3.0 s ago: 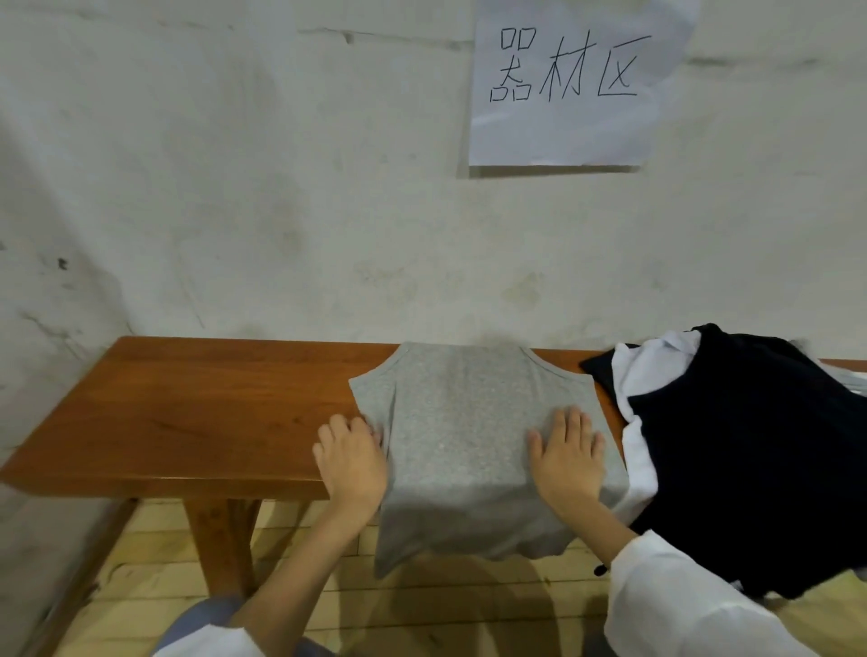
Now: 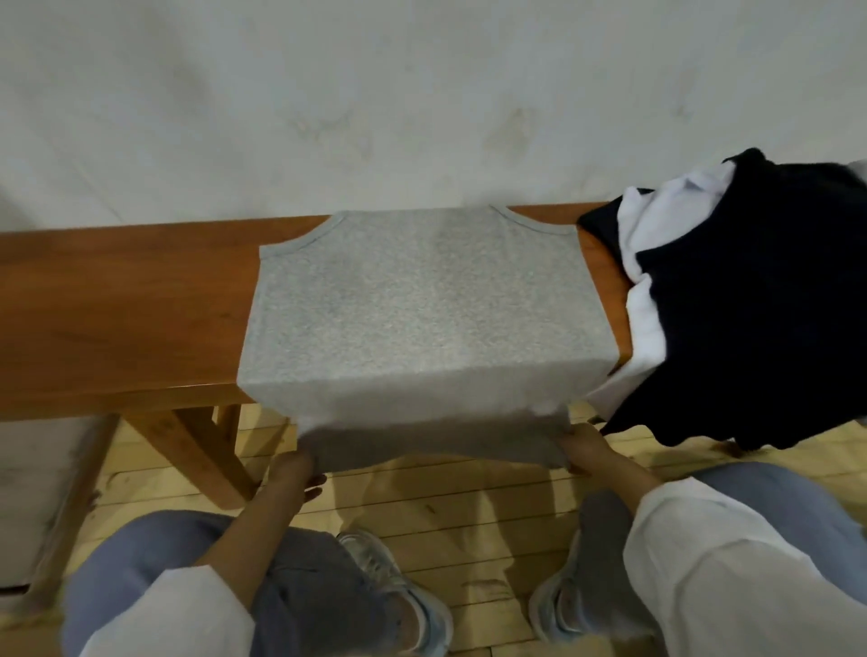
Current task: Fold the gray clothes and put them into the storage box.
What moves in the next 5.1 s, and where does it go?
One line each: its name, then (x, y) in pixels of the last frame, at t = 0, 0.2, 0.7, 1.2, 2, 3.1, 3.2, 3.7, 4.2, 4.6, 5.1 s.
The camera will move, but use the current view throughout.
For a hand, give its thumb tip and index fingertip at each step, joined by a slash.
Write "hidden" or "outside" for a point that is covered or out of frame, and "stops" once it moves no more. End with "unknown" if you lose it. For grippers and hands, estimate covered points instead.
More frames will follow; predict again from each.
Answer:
gray tank top: (427, 325) (431, 330) (434, 349) (430, 361) (427, 292) (423, 303) (423, 303) (423, 312) (423, 316) (413, 315) (405, 359)
left hand: (311, 456)/(313, 457) (310, 456)/(309, 462) (295, 460)/(302, 434) (120, 336)/(157, 357) (222, 205)/(232, 233) (367, 316)/(377, 320) (387, 361)/(399, 373) (296, 393)/(294, 391) (300, 403)/(309, 391) (192, 342)/(203, 333) outside/(31, 327)
right hand: (551, 430)/(557, 447) (554, 453)/(559, 458) (629, 444)/(603, 421) (719, 322)/(706, 357) (614, 180)/(616, 217) (504, 311)/(507, 284) (482, 357)/(480, 367) (539, 362)/(531, 376) (555, 363)/(555, 371) (668, 295)/(632, 299) (852, 298)/(770, 311)

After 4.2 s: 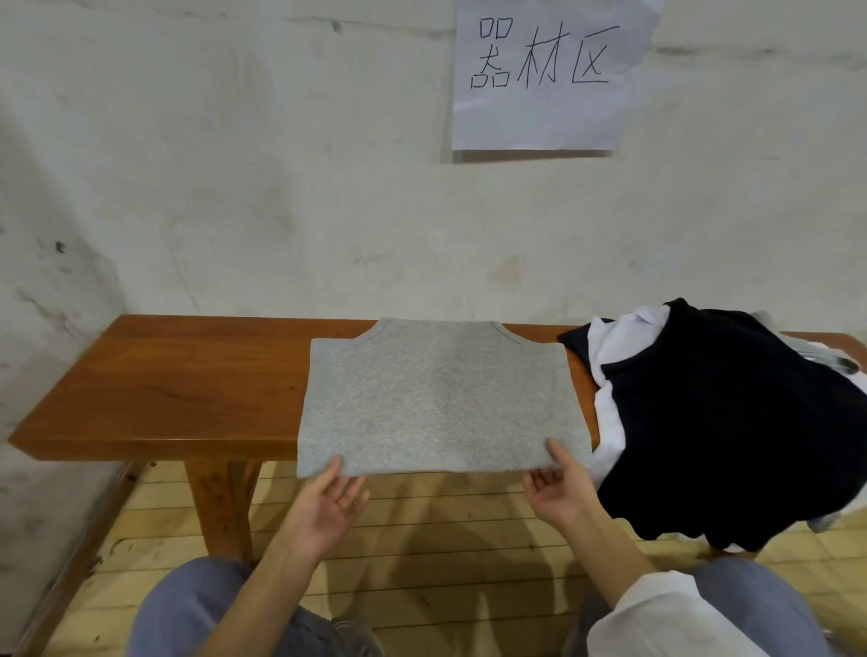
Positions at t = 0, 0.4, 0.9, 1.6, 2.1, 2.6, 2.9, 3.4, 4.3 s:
gray tank top: (442, 398) (439, 394) (445, 412) (451, 389) (434, 384) (442, 396) (437, 400) (447, 399) (449, 422)
left hand: (344, 459)/(349, 451) (293, 400)/(298, 395) (235, 379)/(258, 375) (274, 332)/(303, 337) (404, 366)/(394, 350) (420, 393)/(409, 382) (421, 427)/(404, 412) (433, 411)/(426, 399) (422, 441)/(415, 386)
right hand: (538, 441)/(538, 448) (607, 392)/(588, 394) (683, 392)/(653, 400) (642, 349)/(611, 361) (475, 388)/(508, 368) (485, 400)/(507, 373) (472, 403)/(485, 381) (490, 391)/(496, 368) (494, 441)/(502, 394)

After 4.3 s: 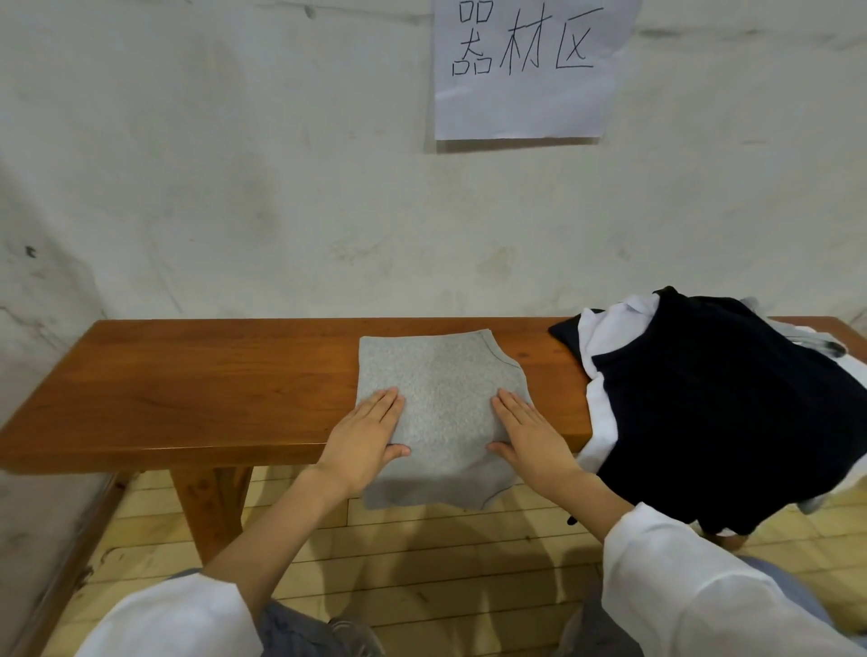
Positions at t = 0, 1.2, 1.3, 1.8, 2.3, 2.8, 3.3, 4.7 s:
gray tank top: (440, 420) (454, 388) (453, 355) (437, 366) (436, 394) (432, 398) (441, 384) (431, 383)
left hand: (413, 440)/(405, 385) (391, 311)/(392, 311) (385, 270)/(391, 268) (372, 390)/(391, 392) (361, 350)/(348, 359) (374, 351)/(377, 347) (362, 330)/(365, 327) (375, 385)/(349, 370)
right hand: (486, 437)/(493, 389) (533, 311)/(527, 310) (537, 274)/(529, 272) (506, 383)/(499, 380) (505, 387)/(492, 380) (412, 363)/(395, 330) (488, 334)/(487, 335) (486, 373)/(498, 345)

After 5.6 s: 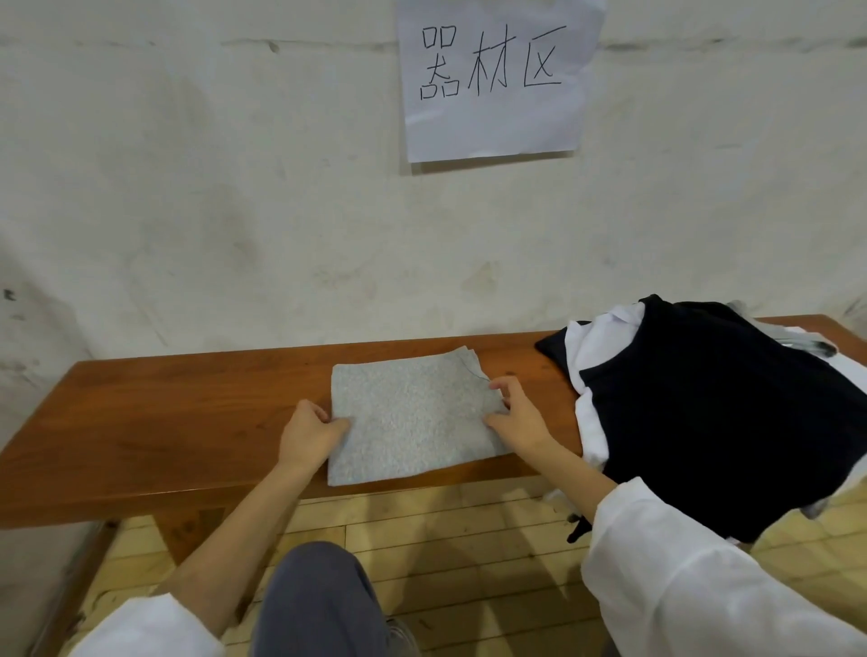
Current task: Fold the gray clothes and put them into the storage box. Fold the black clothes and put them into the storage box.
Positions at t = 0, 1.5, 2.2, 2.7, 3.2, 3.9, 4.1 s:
gray tank top: (413, 417) outside outside outside outside outside outside
left hand: (346, 417)/(328, 418) outside outside outside outside outside outside
right hand: (487, 412)/(489, 386) outside outside outside outside outside outside

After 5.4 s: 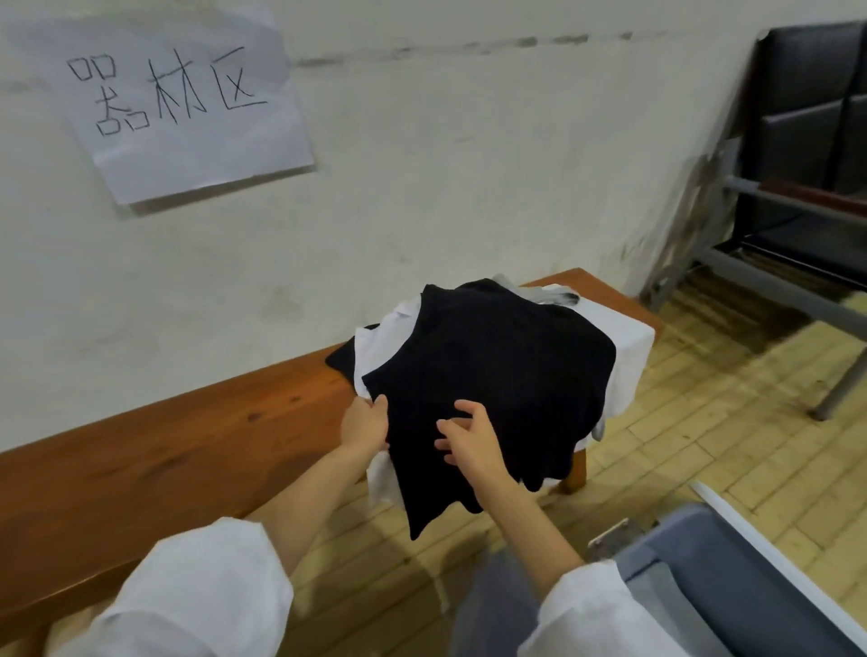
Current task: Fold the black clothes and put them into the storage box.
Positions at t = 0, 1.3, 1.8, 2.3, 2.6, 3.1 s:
black tank top: (488, 386) (312, 478) (301, 480) (297, 483) (288, 475) (275, 492)
left hand: (381, 392)/(385, 414) outside (119, 517)/(126, 507) (98, 451)/(79, 430) (80, 473)/(54, 455) (53, 504)/(21, 483)
right hand: (441, 419)/(454, 399) (187, 502)/(207, 447) (237, 473)/(273, 433) (254, 412)/(282, 377) (262, 414)/(294, 383) (261, 422)/(298, 386)

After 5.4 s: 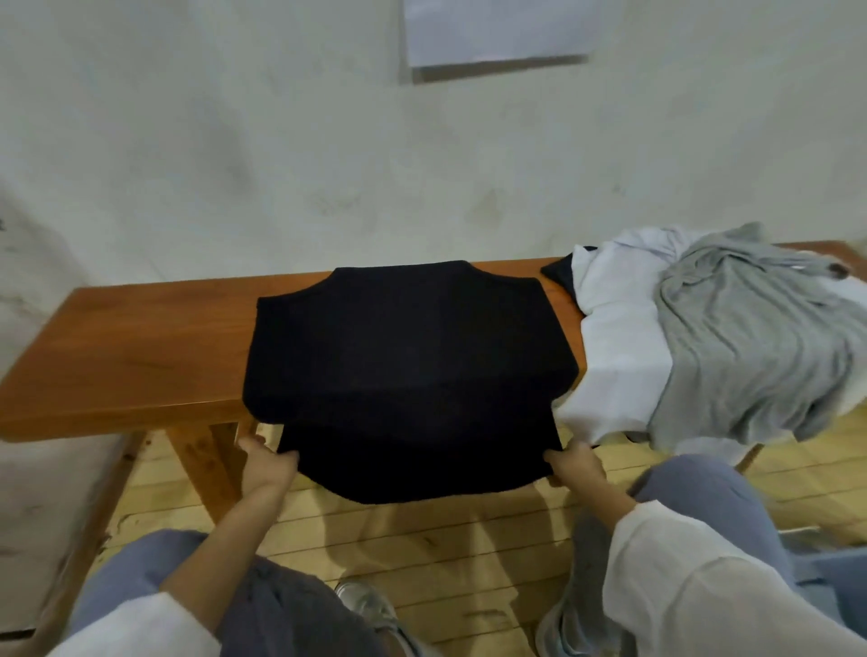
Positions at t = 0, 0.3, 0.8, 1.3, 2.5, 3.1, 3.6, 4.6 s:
black tank top: (413, 379) (411, 379) (413, 360) (412, 345) (409, 332) (407, 332) (407, 319) (412, 334)
left hand: (295, 453)/(261, 441) (326, 448)/(334, 427) (231, 345)/(240, 342) (191, 299)/(203, 301) (351, 317)/(338, 294) (238, 372)/(226, 378) (228, 299)/(240, 308) (273, 395)/(297, 401)
right hand: (545, 456)/(550, 471) (535, 400)/(537, 397) (571, 334)/(585, 359) (612, 291)/(608, 310) (463, 310)/(485, 284) (560, 339)/(581, 342) (584, 283)/(579, 293) (527, 382)/(523, 409)

